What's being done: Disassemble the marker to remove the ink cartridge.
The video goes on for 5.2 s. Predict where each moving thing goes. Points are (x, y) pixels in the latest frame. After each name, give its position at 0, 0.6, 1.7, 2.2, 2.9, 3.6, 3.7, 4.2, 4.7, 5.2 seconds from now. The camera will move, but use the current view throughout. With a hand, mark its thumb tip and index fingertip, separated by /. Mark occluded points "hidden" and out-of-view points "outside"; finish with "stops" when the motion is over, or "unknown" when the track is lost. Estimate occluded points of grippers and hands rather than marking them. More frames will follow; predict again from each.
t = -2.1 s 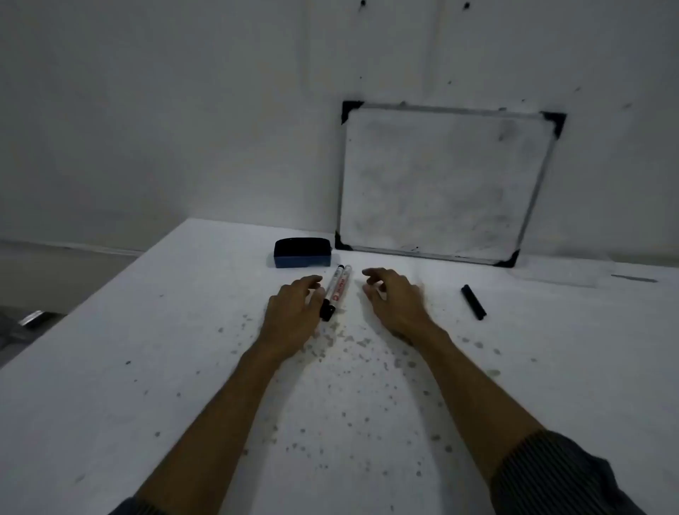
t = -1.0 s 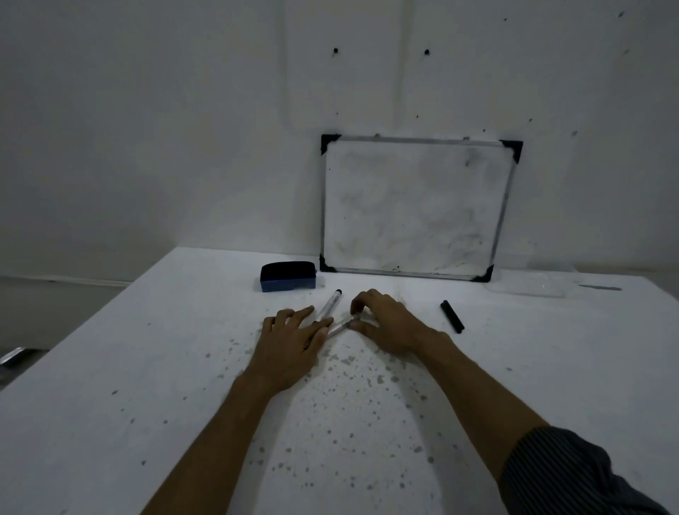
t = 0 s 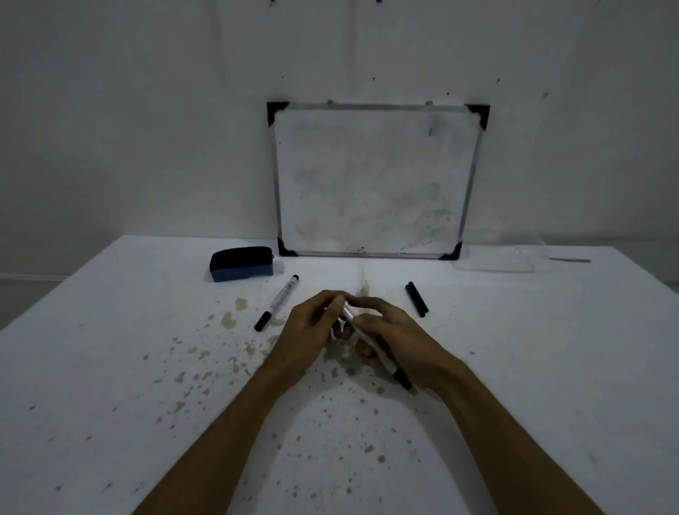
red-labelled marker with black cap: (377, 347) (385, 293) (390, 293) (391, 292) (405, 293) (376, 292) (350, 306) (389, 296) (424, 277) (365, 314)
black ink cartridge: hidden hidden hidden hidden hidden hidden hidden (338, 319) (352, 307) (341, 301)
left hand: (339, 297)/(353, 297) (351, 304)/(357, 292) (347, 293)/(349, 325) (351, 298)/(355, 326) (319, 311)/(313, 310) (324, 299)/(362, 300) (325, 299)/(363, 300) (337, 298)/(366, 303) (341, 311)/(357, 303) (337, 305)/(341, 296)
right hand: (357, 315)/(347, 302) (378, 288)/(367, 296) (368, 289)/(361, 306) (360, 293)/(356, 312) (385, 284)/(376, 295) (340, 309)/(343, 312) (321, 331)/(329, 333) (357, 302)/(358, 300) (407, 275)/(394, 284) (368, 318)/(373, 304)

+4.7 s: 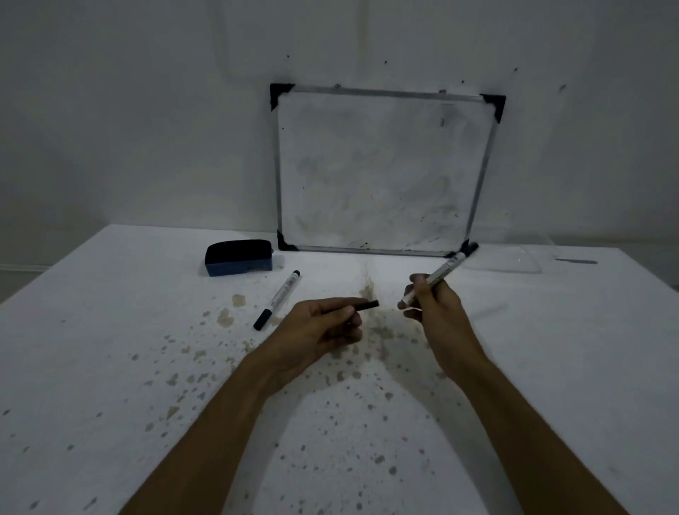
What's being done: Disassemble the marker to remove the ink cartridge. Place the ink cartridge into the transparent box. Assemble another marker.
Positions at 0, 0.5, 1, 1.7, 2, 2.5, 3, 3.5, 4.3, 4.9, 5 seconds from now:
red-labelled marker with black cap: (437, 276) (372, 313) (388, 325) (388, 325) (388, 325) (388, 325) (388, 325) (389, 322) (376, 305) (365, 300) (369, 304)
black ink cartridge: (361, 306) (348, 300) (405, 290) (526, 241) (510, 255) stops
black ink cartridge: (423, 300) (423, 300) (423, 300) (423, 300) (423, 300) (423, 300) (423, 300) (423, 300) (424, 300) (413, 276) (416, 280)
left hand: (349, 310)/(365, 302) (344, 304)/(347, 294) (399, 292)/(406, 285) (522, 235)/(515, 233) (510, 254)/(506, 248) (506, 264)/(502, 256) (374, 333)/(373, 307) (390, 333)/(391, 307) (379, 306)/(378, 294) (370, 295)/(373, 283) (375, 299)/(378, 287)
right hand: (419, 274)/(404, 283) (375, 318)/(379, 303) (469, 293)/(471, 296) (538, 292)/(559, 292) (541, 291)/(559, 290) (547, 306)/(540, 300) (392, 337)/(404, 320) (417, 324)/(409, 318) (432, 307)/(441, 307) (430, 285)/(421, 283) (430, 286)/(420, 283)

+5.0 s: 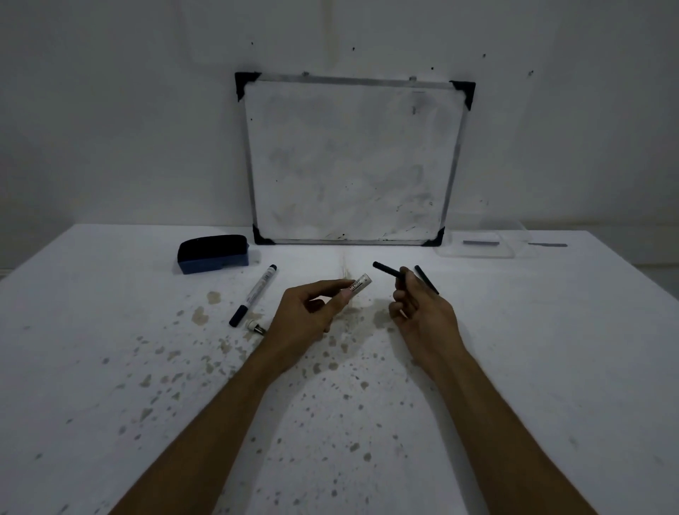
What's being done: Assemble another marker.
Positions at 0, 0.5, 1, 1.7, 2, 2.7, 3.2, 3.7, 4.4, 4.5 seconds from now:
red-labelled marker with black cap: (343, 296) (345, 302) (345, 295) (208, 308) (219, 312) (341, 296) (353, 299) stops
small white marker end plug: (257, 328) (257, 328) (257, 328) (257, 328) (253, 332) (388, 281) (384, 281) (376, 281) hidden hidden
left hand: (348, 291)/(351, 279) (352, 296)/(356, 284) (350, 292)/(354, 278) (208, 302)/(217, 296) (219, 306)/(228, 297) (347, 286)/(353, 291) (358, 294)/(363, 286) (349, 291)/(353, 312) (350, 286)/(355, 314) (350, 285)/(351, 320)
right hand: (403, 276)/(394, 273) (408, 277)/(406, 266) (381, 281)/(374, 271) (247, 328)/(261, 305) (257, 323)/(266, 314) (394, 277)/(388, 274) (392, 277)/(384, 277) (380, 283)/(373, 278) (377, 286)/(373, 280) (378, 282)/(372, 275)

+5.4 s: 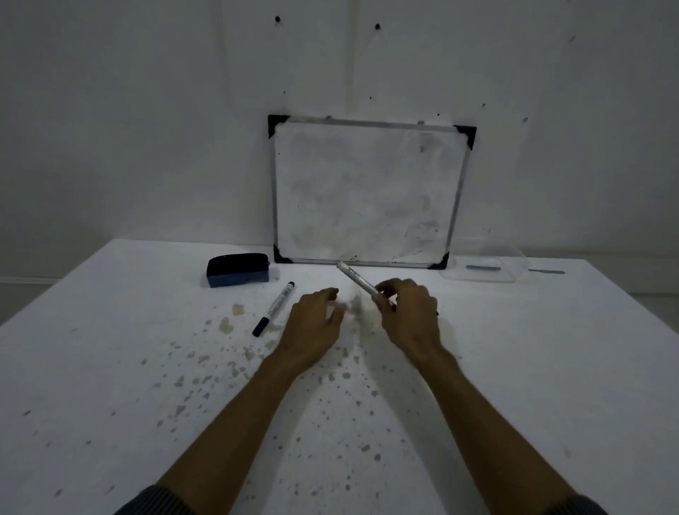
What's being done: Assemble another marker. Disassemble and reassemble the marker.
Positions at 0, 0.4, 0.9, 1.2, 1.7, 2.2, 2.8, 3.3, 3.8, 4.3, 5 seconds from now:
red-labelled marker with black cap: (369, 288) (361, 274) (362, 282) stops
white marker with black cap: (274, 309) (274, 309) (274, 309) (284, 297) (362, 314) (402, 342) (377, 309) (395, 312) (394, 309) (398, 310) (405, 311)
small black marker end plug: (292, 284) (292, 284) (292, 284) (292, 284) (382, 290) (386, 296) hidden hidden hidden hidden (304, 313)
left hand: (343, 302)/(338, 291) (347, 315)/(338, 293) (313, 297)/(309, 286) (281, 307)/(271, 306) (356, 312)/(363, 317) (363, 318)/(368, 320) (337, 298)/(345, 307) (359, 314)/(362, 333) (347, 300)/(351, 334) (361, 309)/(360, 338) (310, 310)/(298, 312)
right hand: (376, 292)/(379, 287) (367, 273)/(371, 268) (364, 316)/(364, 305) (363, 335)/(362, 324) (392, 304)/(383, 301) (392, 300)/(377, 301) (378, 313)/(369, 307) (381, 304)/(369, 319) (377, 302)/(365, 316) (381, 300)/(372, 322) (395, 300)/(382, 314)

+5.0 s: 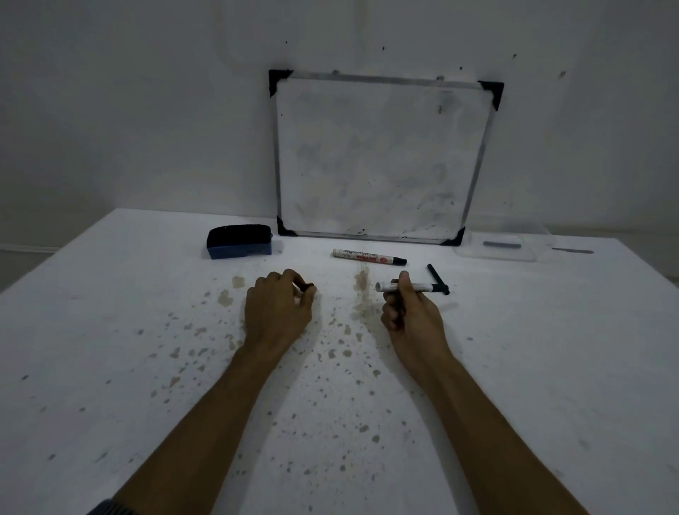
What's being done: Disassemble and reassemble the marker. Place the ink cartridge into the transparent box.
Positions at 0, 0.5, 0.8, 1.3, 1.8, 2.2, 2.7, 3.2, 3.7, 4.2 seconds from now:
white marker with black cap: (412, 287) (410, 287) (420, 278) (388, 278) (400, 285) (430, 282) (390, 311) (397, 312) stops
black ink cartridge: hidden hidden hidden (336, 310) (345, 307) (374, 297) (364, 287) (414, 312) (558, 312) (532, 225)
left hand: (312, 284)/(300, 287) (331, 280)/(326, 270) (337, 283)/(370, 288) (340, 291)/(366, 288) (348, 289)/(376, 291) (366, 294)/(384, 292) (355, 288)/(366, 287) (408, 300)/(414, 303) (506, 265)/(504, 280) (521, 299)/(504, 282)
right hand: (401, 276)/(387, 290) (398, 277)/(385, 288) (404, 269)/(393, 278) (357, 280)/(361, 283) (374, 283)/(380, 284) (414, 271)/(412, 270) (386, 311)/(391, 296) (416, 321)/(417, 302) (571, 325)/(568, 320) (541, 229)/(539, 227)

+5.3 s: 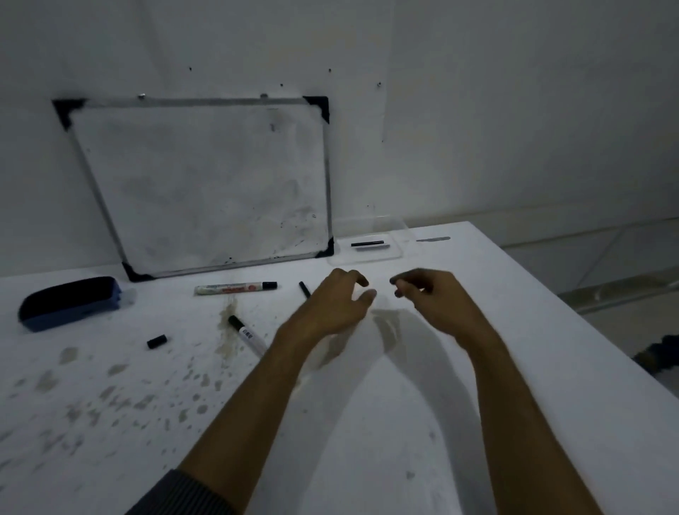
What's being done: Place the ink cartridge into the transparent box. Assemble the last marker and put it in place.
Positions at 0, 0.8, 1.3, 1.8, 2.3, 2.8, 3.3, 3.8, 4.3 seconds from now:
white marker with black cap: (253, 341) (261, 352) (227, 321) (220, 340) (229, 350) (198, 344) (103, 346) (136, 338) (207, 336)
small black marker end plug: (157, 342) (157, 342) (157, 342) (157, 342) (157, 342) (157, 341) (157, 341) (200, 325) (242, 310)
black ink cartridge: (306, 291) (303, 304) (293, 279) (279, 303) (259, 317) hidden hidden hidden hidden
left hand: (374, 289)/(366, 280) (261, 366)/(272, 326) (234, 314)/(240, 311) (222, 343)/(225, 321) (229, 345)/(237, 330) (201, 331)/(215, 326) (94, 336)/(109, 330) (127, 330)/(139, 323) (208, 333)/(208, 316)
right hand: (400, 281)/(392, 282) (313, 313)/(317, 312) (303, 299)/(298, 295) (287, 301)/(292, 296) (264, 313)/(263, 297) (223, 336)/(218, 303) (129, 353)/(133, 327) (181, 343)/(181, 331) (239, 306)/(235, 305)

